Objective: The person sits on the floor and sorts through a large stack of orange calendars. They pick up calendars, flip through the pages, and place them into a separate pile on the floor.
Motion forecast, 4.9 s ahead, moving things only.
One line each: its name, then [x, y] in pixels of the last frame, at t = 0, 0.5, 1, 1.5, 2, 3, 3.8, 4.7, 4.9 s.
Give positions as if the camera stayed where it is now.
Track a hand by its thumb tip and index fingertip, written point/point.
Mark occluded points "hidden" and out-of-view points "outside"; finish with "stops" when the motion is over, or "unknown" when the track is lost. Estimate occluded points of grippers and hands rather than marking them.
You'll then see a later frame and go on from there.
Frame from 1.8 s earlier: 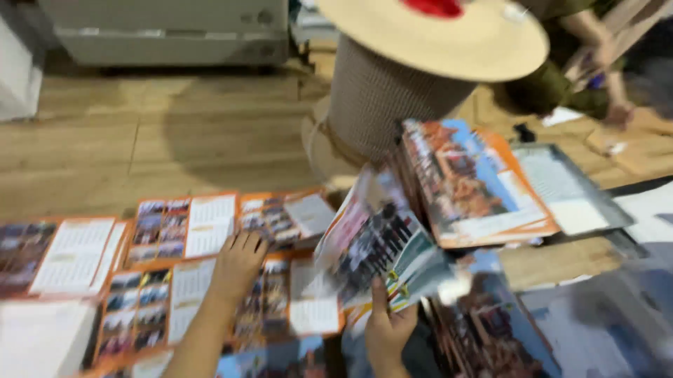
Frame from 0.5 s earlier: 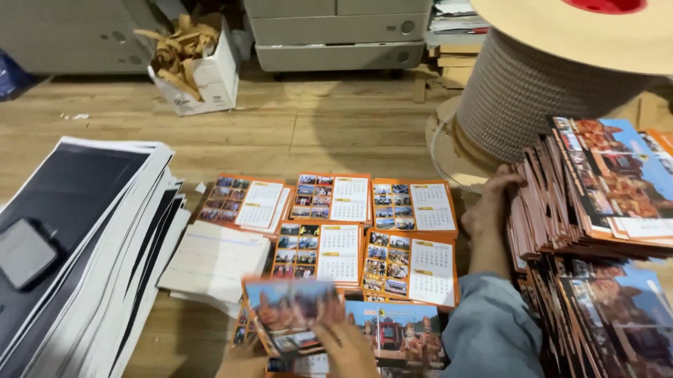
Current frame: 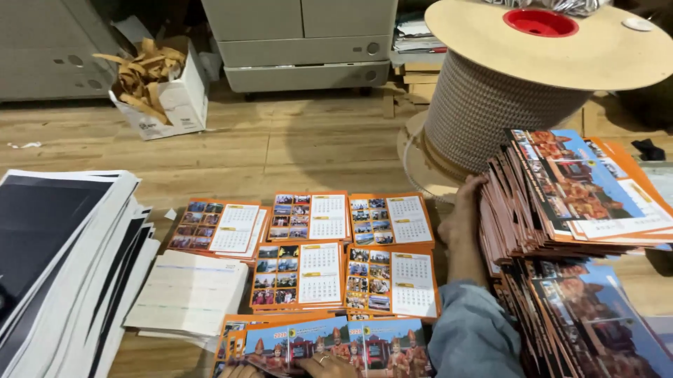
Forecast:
calendar page set with blue photo cover: [294, 349] [360, 288] [416, 289] [421, 290] [432, 281] [358, 326] [362, 306] [350, 316] [352, 315]
orange calendar page with purple photos: [309, 216] [309, 216] [309, 216] [309, 216] [309, 216] [309, 216] [316, 214] [304, 330] hidden
right hand: [469, 178]/[466, 174] [476, 176]/[463, 176] [441, 297]/[444, 292] [440, 295]/[445, 287] [445, 293]/[456, 280] [471, 166]/[469, 176] [475, 156]/[471, 168] [356, 359]/[344, 330] [361, 354]/[347, 330]

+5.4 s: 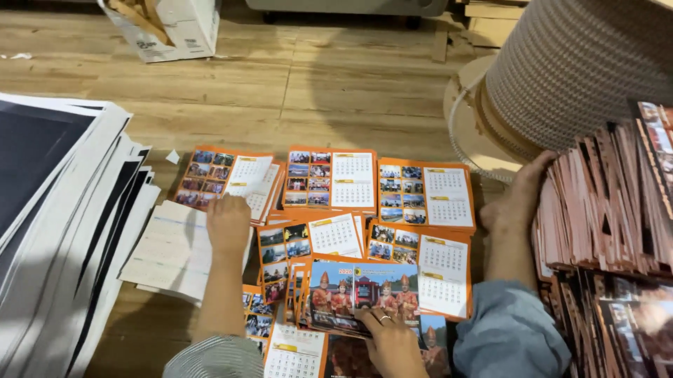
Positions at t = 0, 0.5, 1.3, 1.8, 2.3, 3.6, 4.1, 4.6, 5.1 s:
calendar page set with blue photo cover: [363, 297] [384, 267] [354, 308] [352, 314] [353, 314] [333, 315] [325, 335] stops
orange calendar page with dark photos: [223, 183] [318, 304] hidden hidden hidden hidden hidden hidden hidden
white planner sheet: [179, 250] [179, 250] [179, 250] [179, 250] [185, 261] [255, 312] [264, 290] [259, 293] [257, 320]
left hand: [242, 198]/[238, 205] [336, 363]/[333, 364] [277, 320]/[283, 324] [219, 299]/[208, 278] [189, 291]/[189, 283] [234, 319]/[240, 311] [242, 315]/[231, 313] [267, 328]/[240, 322] [270, 356]/[263, 347]
right hand: [374, 337]/[356, 311] [407, 339]/[394, 302] [334, 360]/[343, 325] [357, 356]/[347, 327] [355, 353]/[346, 325] [362, 367]/[340, 340] [341, 375]/[312, 353] outside/[321, 358] [379, 336]/[394, 298]

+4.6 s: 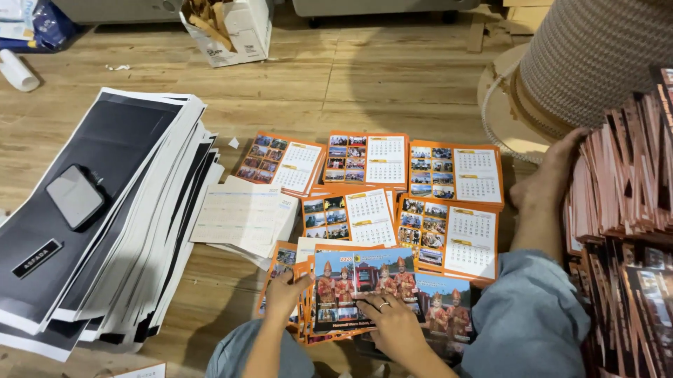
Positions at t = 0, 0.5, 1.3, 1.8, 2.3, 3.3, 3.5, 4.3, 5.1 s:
calendar page set with blue photo cover: [363, 291] [366, 286] [368, 290] [550, 305] outside outside stops
second calendar page set with blue photo cover: [436, 313] [436, 313] [436, 313] [436, 313] [436, 313] [436, 313] [398, 326] [456, 235] [529, 212]
white planner sheet: [307, 248] [305, 266] hidden hidden hidden hidden hidden hidden hidden
left hand: [313, 274]/[291, 272] [316, 294]/[310, 287] [333, 291]/[331, 284] unknown
right hand: [377, 328]/[358, 303] [409, 284]/[425, 258] [413, 302]/[412, 284] [615, 348]/[660, 353] outside [405, 350]/[402, 320] [403, 349]/[400, 318] [504, 288]/[512, 279] [447, 273]/[442, 257]

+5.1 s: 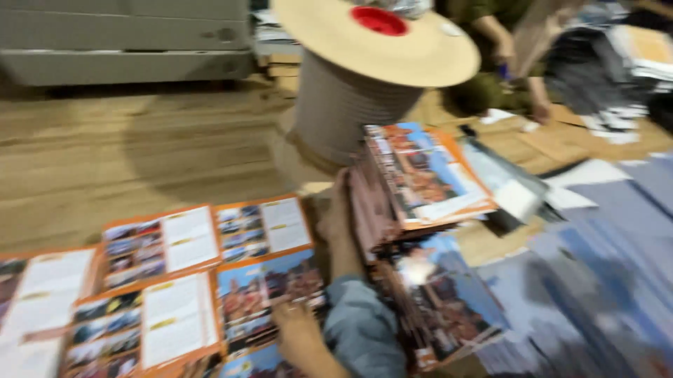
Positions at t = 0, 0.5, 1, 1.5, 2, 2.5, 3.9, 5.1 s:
second calendar page set with blue photo cover: [271, 294] [274, 297] [281, 287] [294, 260] [272, 282] [270, 298] [267, 269] outside
right hand: [283, 334]/[274, 319] [281, 334]/[274, 320] [291, 323]/[279, 305] [312, 295]/[328, 271] [300, 307]/[296, 299] [276, 328]/[277, 315] [298, 304]/[279, 286] outside

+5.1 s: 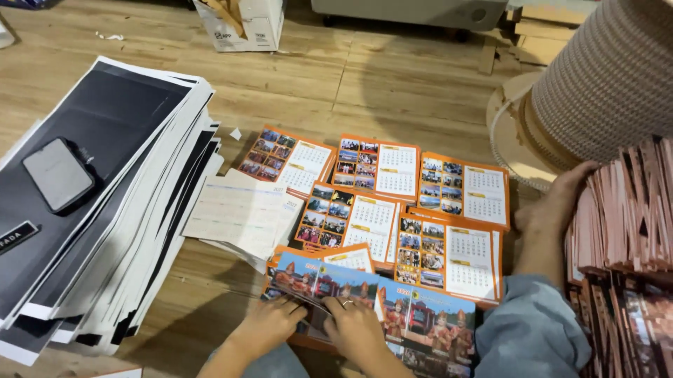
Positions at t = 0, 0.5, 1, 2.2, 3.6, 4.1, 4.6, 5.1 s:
second calendar page set with blue photo cover: [324, 294] [327, 295] [438, 235] [421, 265] [439, 246] [459, 243] [430, 252] [421, 255]
second orange calendar page with purple photos: [376, 168] [376, 168] [376, 168] [376, 168] [371, 164] [348, 134] [394, 268] hidden
left hand: [289, 323]/[298, 315] [292, 312]/[294, 314] [320, 241]/[323, 215] [404, 290]/[412, 285] [368, 180]/[369, 181] [343, 155]/[339, 148] [408, 301]/[413, 287] [350, 229]/[349, 234]
right hand: [333, 315]/[326, 299] [311, 324]/[327, 305] [444, 276]/[449, 277] [431, 299]/[422, 274] [648, 132]/[611, 154] [665, 134]/[628, 149] [620, 155]/[593, 146] [613, 154]/[593, 155]

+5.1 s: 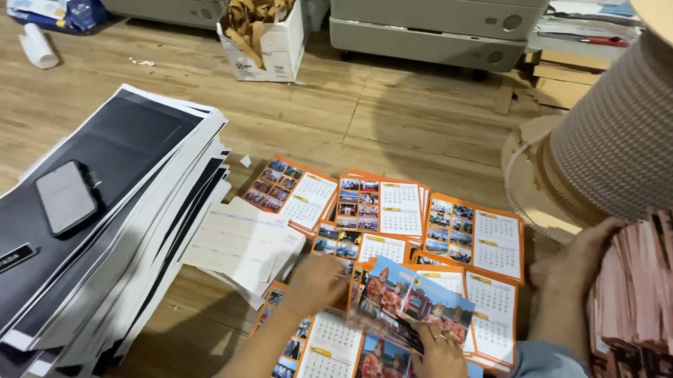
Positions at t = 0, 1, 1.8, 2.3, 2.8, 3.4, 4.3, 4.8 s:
second calendar page set with blue photo cover: [412, 310] [415, 303] [387, 302] [368, 336] [365, 341] [378, 348] [418, 325] [439, 319]
second orange calendar page with dark photos: [290, 192] [290, 192] [340, 335] hidden hidden hidden hidden hidden
second white planner sheet: [237, 242] [237, 242] [237, 242] [237, 242] [237, 242] [237, 242] [237, 242] [304, 323]
left hand: [341, 272]/[339, 278] [303, 235]/[308, 227] outside [301, 328]/[299, 316] [320, 341]/[318, 316] [327, 345]/[323, 324] [253, 292]/[252, 277] [336, 353]/[332, 326]
right hand: [621, 221]/[602, 215] [625, 212]/[590, 197] [606, 225]/[595, 220] [470, 271]/[481, 235] [406, 354]/[433, 324] [424, 365]/[437, 337] [445, 348]/[464, 326] [449, 353]/[468, 343]

